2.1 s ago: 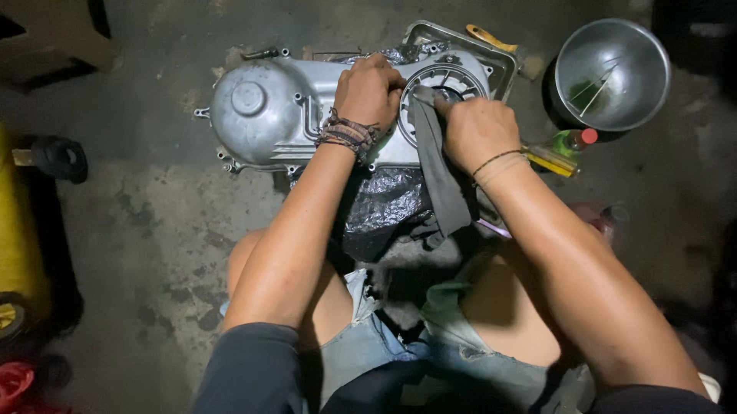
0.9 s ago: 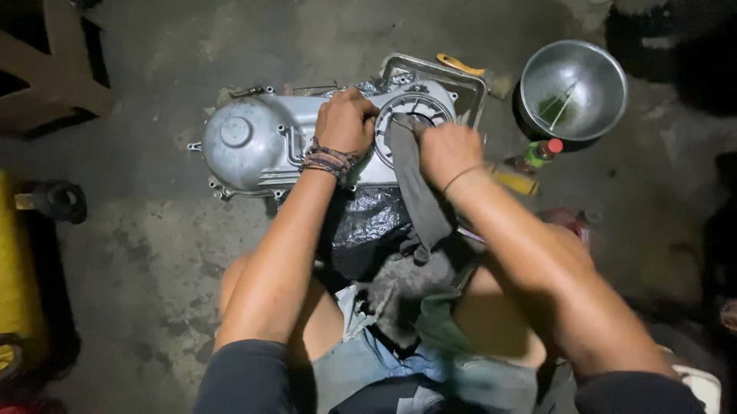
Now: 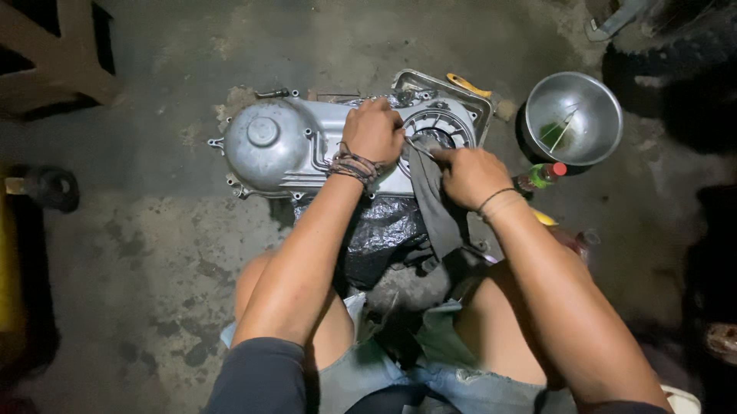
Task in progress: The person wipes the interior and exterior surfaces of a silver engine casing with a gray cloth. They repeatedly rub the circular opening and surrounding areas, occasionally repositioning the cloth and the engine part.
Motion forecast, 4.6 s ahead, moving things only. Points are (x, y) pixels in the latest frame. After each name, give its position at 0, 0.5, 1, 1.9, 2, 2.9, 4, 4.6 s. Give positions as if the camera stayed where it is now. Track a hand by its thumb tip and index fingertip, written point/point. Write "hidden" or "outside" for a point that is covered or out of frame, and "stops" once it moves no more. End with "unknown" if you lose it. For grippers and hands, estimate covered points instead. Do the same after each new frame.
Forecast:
silver engine casing: (327, 143) (340, 143) (359, 148) (358, 166) (358, 170) (343, 205) (320, 204) (326, 201)
gray cloth: (435, 207) (437, 209) (447, 201) (447, 195) (448, 194) (448, 196) (441, 189) (444, 196)
yellow-handled screwdriver: (539, 216) (520, 189) (555, 174) hidden hidden hidden hidden (552, 202)
left hand: (401, 132)/(399, 128) (423, 144)/(416, 140) (345, 191)/(331, 115) (357, 210)/(335, 133) (357, 210)/(335, 134) (267, 194)/(259, 196) (401, 173)/(394, 148) (404, 174)/(388, 141)
right hand: (446, 170)/(432, 158) (437, 157)/(450, 150) (470, 158)/(476, 157) (450, 136)/(456, 137) (451, 132)/(457, 133) (442, 136)/(447, 135) (414, 130)/(418, 123) (431, 145)/(462, 146)

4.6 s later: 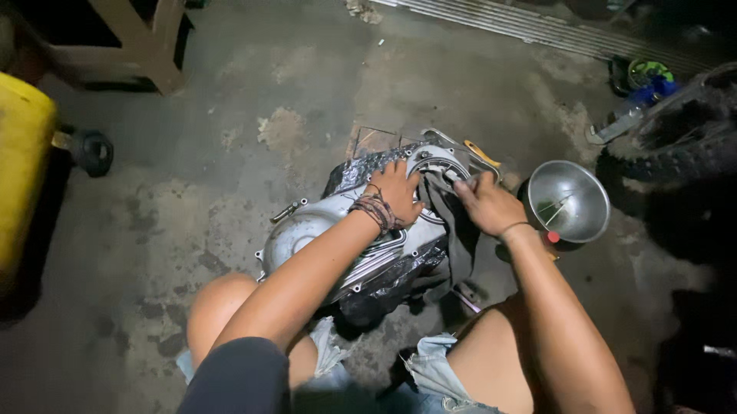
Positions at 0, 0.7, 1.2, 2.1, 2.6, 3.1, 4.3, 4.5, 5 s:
silver engine casing: (348, 214) (374, 240) (372, 238) (375, 237) (373, 239) (375, 238) (380, 243) stops
gray cloth: (456, 228) (446, 237) (433, 200) (430, 194) (428, 191) (434, 194) (428, 194) stops
yellow-handled screwdriver: (548, 248) (519, 228) (512, 231) (512, 238) (521, 250) (529, 262) hidden hidden hidden
left hand: (422, 204)/(414, 175) (416, 201)/(416, 173) (406, 193)/(403, 172) (409, 192)/(405, 171) (409, 193)/(404, 171) (420, 197)/(418, 175) stops
right hand: (455, 180)/(478, 189) (452, 197)/(443, 184) (444, 204)/(439, 193) (453, 201)/(442, 194) (442, 188)/(436, 184) (451, 195)/(447, 184) (444, 188)/(435, 184) (448, 198)/(440, 193) (447, 201)/(436, 190)

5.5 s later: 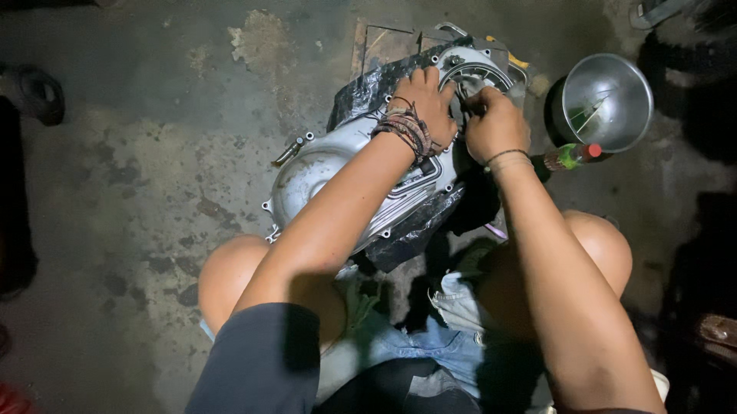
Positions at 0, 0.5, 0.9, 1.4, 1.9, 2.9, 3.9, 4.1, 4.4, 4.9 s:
left hand: (456, 121)/(450, 81) (445, 114)/(443, 93) (446, 115)/(443, 92) (446, 113)/(442, 90) (452, 118)/(441, 103) (436, 108)/(429, 92) stops
right hand: (481, 121)/(467, 106) (465, 95)/(467, 100) (465, 95)/(467, 104) (472, 98)/(468, 100) (491, 120)/(478, 107) (482, 112)/(461, 100) (466, 107)/(458, 100) (461, 109)/(457, 99) (467, 108)/(462, 96) (472, 102)/(464, 99)

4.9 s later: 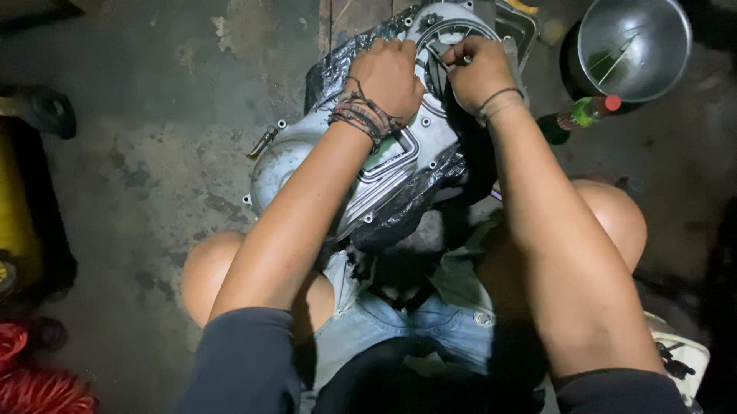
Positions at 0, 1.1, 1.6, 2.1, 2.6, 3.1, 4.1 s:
gray cloth: (440, 78) (438, 76) (462, 110) (446, 82) (448, 72) (447, 76) (442, 77)
yellow-handled screwdriver: hidden (558, 160) (576, 162) (559, 157) (544, 164) (552, 159) hidden
right hand: (457, 66)/(446, 64) (462, 73)/(450, 68) (489, 71)/(474, 64) (466, 83)/(465, 74) (473, 68)/(467, 59) (479, 70)/(470, 62) (465, 74)/(461, 63)

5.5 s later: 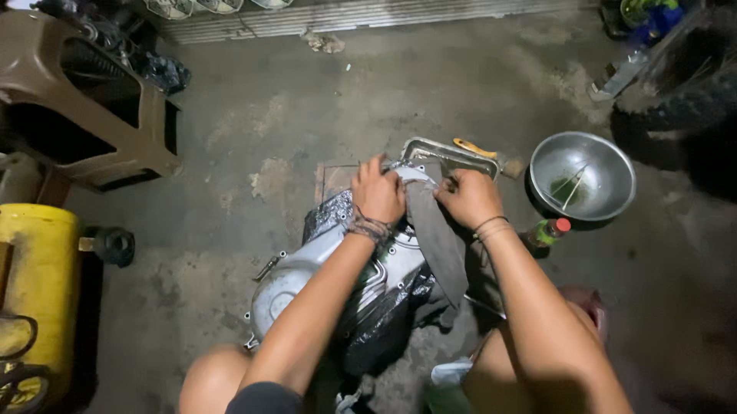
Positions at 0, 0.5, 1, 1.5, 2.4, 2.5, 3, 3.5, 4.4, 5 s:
silver engine casing: (378, 255) (375, 249) (360, 256) (361, 260) (365, 260) (367, 260) (349, 253) (349, 253) (345, 251) (349, 245)
gray cloth: (438, 241) (432, 239) (428, 246) (419, 246) (410, 207) (410, 206) (424, 221) (421, 223) (439, 247) (445, 233)
yellow-handled screwdriver: hidden (526, 256) (498, 241) (495, 242) (494, 253) (489, 255) (469, 264) (475, 263) (401, 218) (402, 214)
left hand: (401, 186)/(396, 182) (401, 186)/(386, 174) (383, 193)/(381, 189) (380, 196)/(380, 193) (381, 194)/(380, 189) (382, 195)/(378, 190) (463, 255)/(452, 244) (465, 241)/(460, 234) (389, 251)/(395, 234) (394, 235)/(403, 224)
right hand: (441, 191)/(449, 187) (433, 187)/(442, 188) (427, 198)/(416, 195) (425, 200)/(418, 198) (428, 199)/(423, 194) (427, 202)/(419, 192) (429, 191)/(425, 188) (414, 195)/(421, 193) (426, 196)/(432, 192) (433, 166)/(440, 160)

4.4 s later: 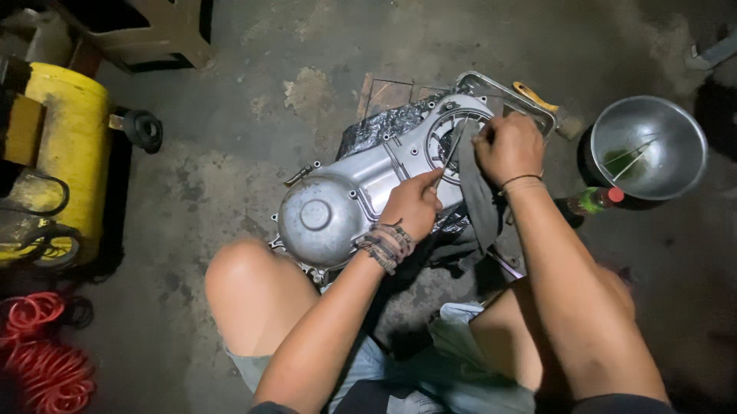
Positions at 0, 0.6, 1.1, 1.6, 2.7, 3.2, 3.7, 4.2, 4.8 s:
left hand: (429, 189)/(439, 173) (436, 175)/(447, 166) (430, 180)/(432, 169) (433, 186)/(429, 185) (437, 180)/(435, 165) (428, 194)/(433, 169) (432, 190)/(434, 172) (431, 190)/(433, 169) (437, 186)/(439, 166)
right hand: (479, 140)/(486, 138) (492, 110)/(502, 105) (490, 117)/(496, 110) stops

